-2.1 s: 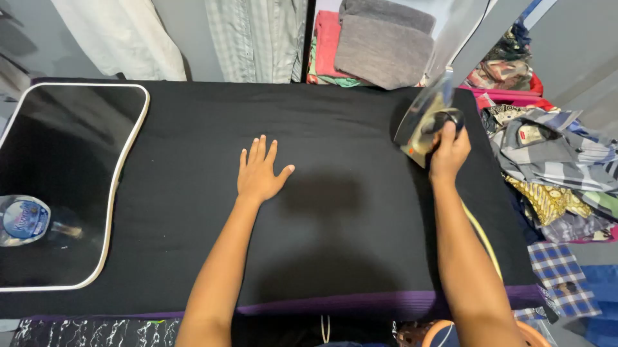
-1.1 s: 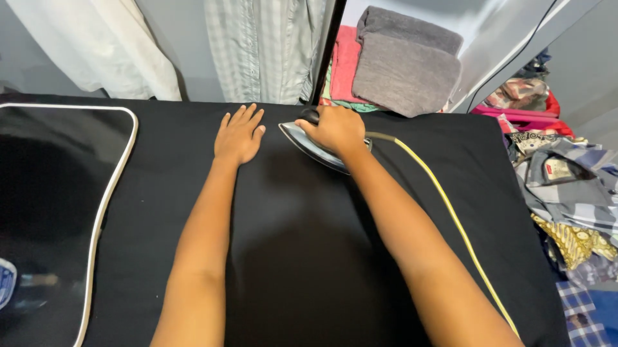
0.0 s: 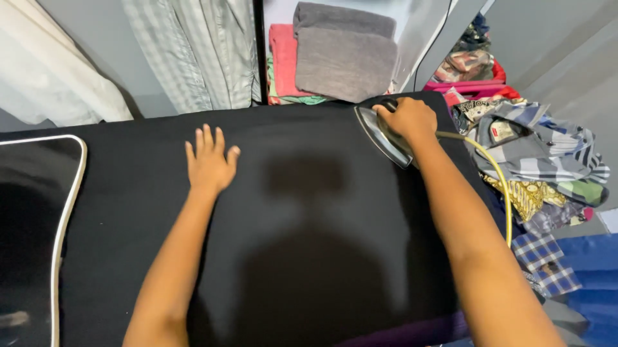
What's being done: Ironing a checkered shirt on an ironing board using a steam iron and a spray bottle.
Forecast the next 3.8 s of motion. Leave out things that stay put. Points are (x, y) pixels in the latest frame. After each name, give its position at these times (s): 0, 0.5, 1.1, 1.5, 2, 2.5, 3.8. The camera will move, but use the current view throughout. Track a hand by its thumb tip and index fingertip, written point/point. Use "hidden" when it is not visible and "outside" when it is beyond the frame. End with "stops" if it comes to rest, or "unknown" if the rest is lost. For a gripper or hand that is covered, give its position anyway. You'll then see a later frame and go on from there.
steam iron with black handle: (386, 132) (387, 179) (360, 246) (355, 308) (389, 221) (405, 182) (417, 105)
left hand: (234, 149)/(217, 133) (187, 217)/(157, 200) (151, 275)/(119, 260) (162, 308)/(120, 297) (311, 264)/(286, 231) (297, 207)/(274, 181) (296, 203)/(272, 180)
right hand: (378, 109)/(395, 114) (377, 164)/(397, 165) (347, 242)/(367, 231) (345, 313)/(364, 291) (376, 199)/(400, 198) (396, 159)/(417, 160) (438, 101)/(426, 117)

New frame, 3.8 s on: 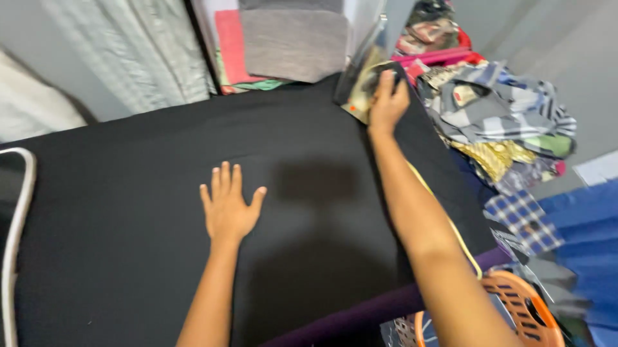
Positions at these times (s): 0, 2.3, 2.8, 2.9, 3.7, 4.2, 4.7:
steam iron with black handle: (367, 79) (351, 88) stops
grey, blue and white checkered shirt: (500, 108) hidden outside (267, 337) (139, 288) (154, 288) (174, 267)
left hand: (262, 190)/(236, 170) (474, 241)/(427, 143) (196, 240)/(130, 183) outside (209, 293)/(164, 231) (217, 306)/(201, 257) (210, 318)/(197, 285)

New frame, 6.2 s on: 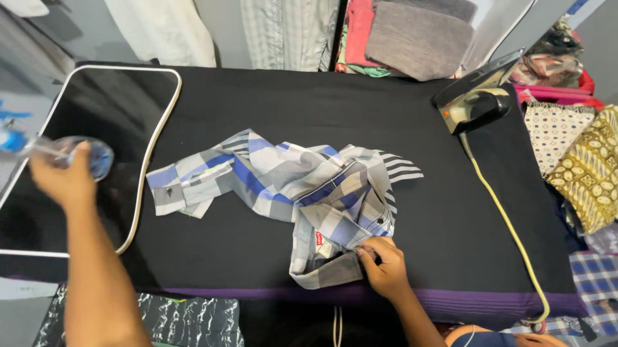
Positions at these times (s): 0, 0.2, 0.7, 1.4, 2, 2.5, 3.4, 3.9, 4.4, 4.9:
grey, blue and white checkered shirt: (299, 191) (300, 188) (306, 184) (302, 181) (272, 215) stops
clear spray bottle with blue trigger: (62, 154) (120, 96) (204, 73) (213, 72) (359, 169) (366, 194) (364, 202) (357, 193) (355, 194) (372, 190)
left hand: (84, 147)/(59, 143) (147, 107)/(121, 90) (218, 85)/(197, 68) (219, 93)/(200, 81) (350, 181)/(345, 148) (364, 202)/(352, 178) (356, 221)/(356, 190) (360, 215)/(358, 171) (356, 216)/(357, 168) (380, 221)/(355, 163)
right hand: (360, 253)/(359, 250) (359, 252)/(358, 251) (356, 252)/(357, 249) (355, 251)/(357, 244) (338, 139)/(343, 150) (343, 158)/(353, 175) (350, 202)/(344, 180) (358, 173)/(364, 155) (372, 175)/(364, 148) (387, 148)/(376, 147)

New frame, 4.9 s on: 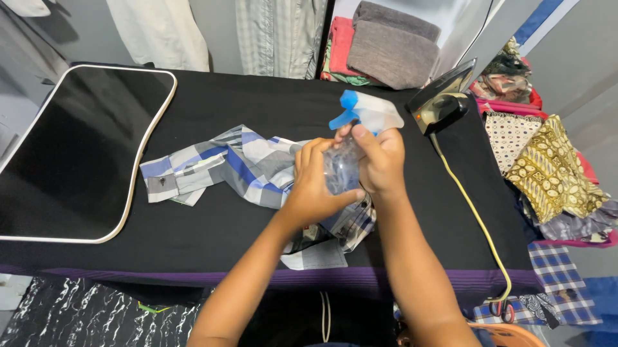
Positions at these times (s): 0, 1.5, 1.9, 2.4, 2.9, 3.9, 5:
grey, blue and white checkered shirt: (272, 176) (272, 176) (272, 176) (272, 176) (272, 176) (287, 175) (292, 177)
clear spray bottle with blue trigger: (348, 152) (330, 143) (338, 149) (329, 142) (313, 138) (184, 79) (207, 86)
left hand: (358, 195)/(335, 145) (348, 179)/(322, 153) (352, 189)/(326, 151) (344, 178)/(320, 150) (329, 167)/(304, 142) (187, 98)/(170, 81) (324, 255)/(312, 232)
right hand: (360, 126)/(351, 128) (329, 127)/(325, 127) (344, 127)/(334, 115) (330, 118)/(320, 129) (313, 121)/(313, 121) (346, 226)/(356, 195) (327, 249)/(336, 234)

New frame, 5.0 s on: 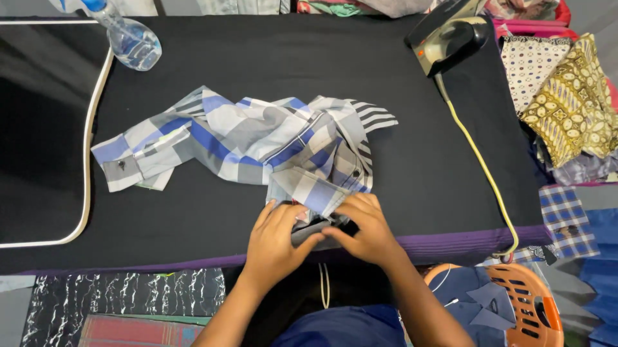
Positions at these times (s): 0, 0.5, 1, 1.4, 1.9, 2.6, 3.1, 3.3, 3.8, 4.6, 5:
grey, blue and white checkered shirt: (275, 149) (271, 165) (265, 158) (268, 156) (267, 157) (268, 152) (265, 150) (263, 150) (293, 184) (267, 179) (267, 181)
left hand: (322, 234)/(306, 211) (322, 236)/(309, 208) (326, 209)/(332, 207) (329, 203)/(327, 202) (300, 229)/(294, 203) (322, 207)/(325, 206) (320, 210)/(323, 209) (328, 222)/(332, 222) (181, 192)/(197, 199) (320, 187)/(318, 182) (333, 194)/(332, 192)
right hand: (324, 229)/(333, 211) (332, 196)/(332, 198) (338, 203)/(342, 202) (344, 200)/(342, 193) (383, 166)/(378, 163) (333, 204)/(341, 202) (338, 203)/(336, 205) (357, 183)/(355, 179) (445, 162)/(429, 151) (321, 187)/(329, 182) (341, 191)/(347, 190)

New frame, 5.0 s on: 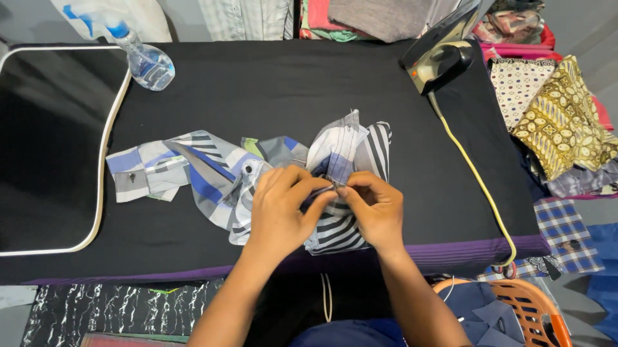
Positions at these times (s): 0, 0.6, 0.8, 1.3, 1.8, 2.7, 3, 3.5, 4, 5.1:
grey, blue and white checkered shirt: (270, 176) (268, 180) (269, 181) (294, 183) (346, 156) (271, 212) (264, 210) (271, 203) (288, 202) (276, 205)
left hand: (331, 191)/(329, 188) (338, 200)/(336, 199) (353, 219)/(348, 218) (315, 200)/(306, 177) (295, 169)/(317, 164) (333, 215)/(330, 209) (325, 212)/(322, 209) (332, 221)/(332, 221) (284, 195)/(276, 190) (333, 200)/(328, 197)
right hand: (339, 191)/(344, 190) (346, 199)/(335, 181) (352, 183)/(344, 177) (381, 165)/(380, 166) (502, 140)/(491, 133) (346, 224)/(348, 215) (345, 217)/(347, 218) (352, 220)/(348, 217) (397, 174)/(387, 168) (344, 206)/(342, 206)

